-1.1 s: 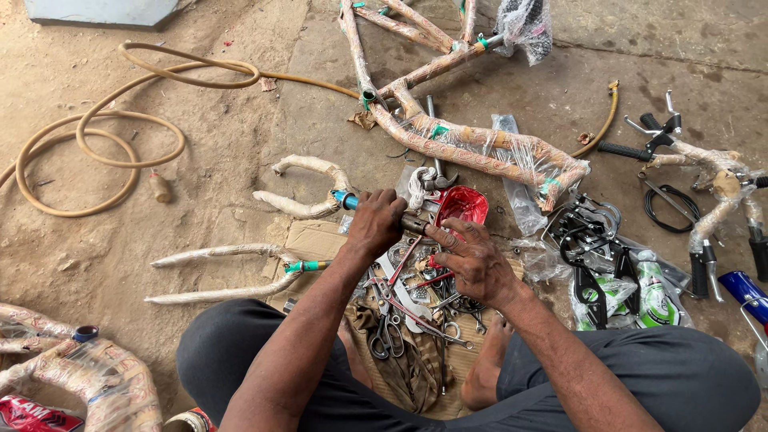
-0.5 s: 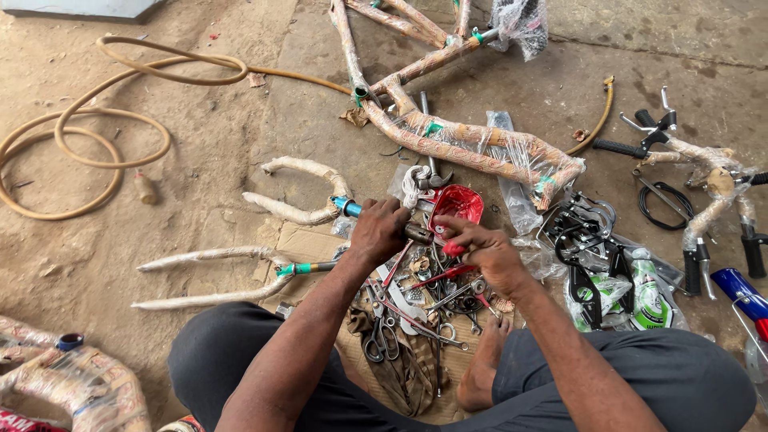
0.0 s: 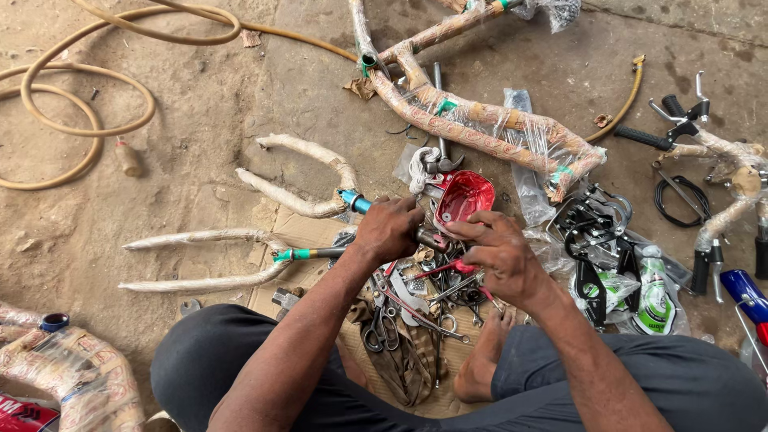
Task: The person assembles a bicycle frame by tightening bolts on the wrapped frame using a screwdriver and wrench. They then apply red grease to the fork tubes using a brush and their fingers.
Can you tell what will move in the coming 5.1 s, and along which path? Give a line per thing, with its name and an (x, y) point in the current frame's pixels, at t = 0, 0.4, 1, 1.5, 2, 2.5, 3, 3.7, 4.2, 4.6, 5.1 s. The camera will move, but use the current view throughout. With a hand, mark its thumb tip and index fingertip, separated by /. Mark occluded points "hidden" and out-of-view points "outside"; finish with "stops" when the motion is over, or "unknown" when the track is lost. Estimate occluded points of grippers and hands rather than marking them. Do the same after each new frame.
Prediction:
wrapped bicycle fork with blue stem: (346, 197) (330, 196) (311, 209) (314, 209) (328, 196) (300, 200) (304, 190) (308, 182) stops
wrapped bicycle fork with green stem: (280, 254) (280, 254) (280, 254) (280, 254) (280, 254) (280, 254) (280, 254) (282, 256) (216, 257) (217, 261) (212, 252)
left hand: (411, 236)/(412, 226) (404, 220)/(400, 220) (390, 222)/(383, 224) (393, 225)/(387, 224) (404, 211)/(401, 218) (374, 203)/(367, 209) (352, 189)/(355, 189) (348, 260)/(348, 245) (290, 250)/(296, 245) (291, 248)/(297, 243) (291, 238)/(298, 235)
right hand: (484, 257)/(464, 265) (480, 256)/(465, 224) (442, 256)/(435, 234) (453, 254)/(436, 218) (468, 244)/(454, 219) (493, 219)/(505, 168) (487, 239)/(501, 187) (469, 236)/(472, 188) (423, 269)/(386, 253) (368, 254)/(336, 243) (359, 247)/(340, 238)

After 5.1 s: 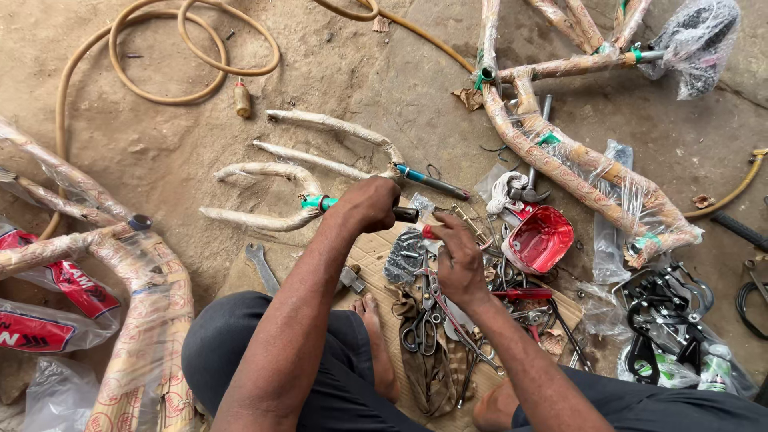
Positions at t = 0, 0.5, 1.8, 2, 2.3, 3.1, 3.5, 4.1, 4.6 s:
right hand: (442, 243)/(429, 229) (440, 239)/(423, 229) (439, 234)/(432, 217) (435, 235)/(425, 218) (440, 242)/(428, 229) (436, 232)/(428, 196) (446, 244)/(441, 202) (441, 229)/(427, 191) (444, 235)/(422, 216)

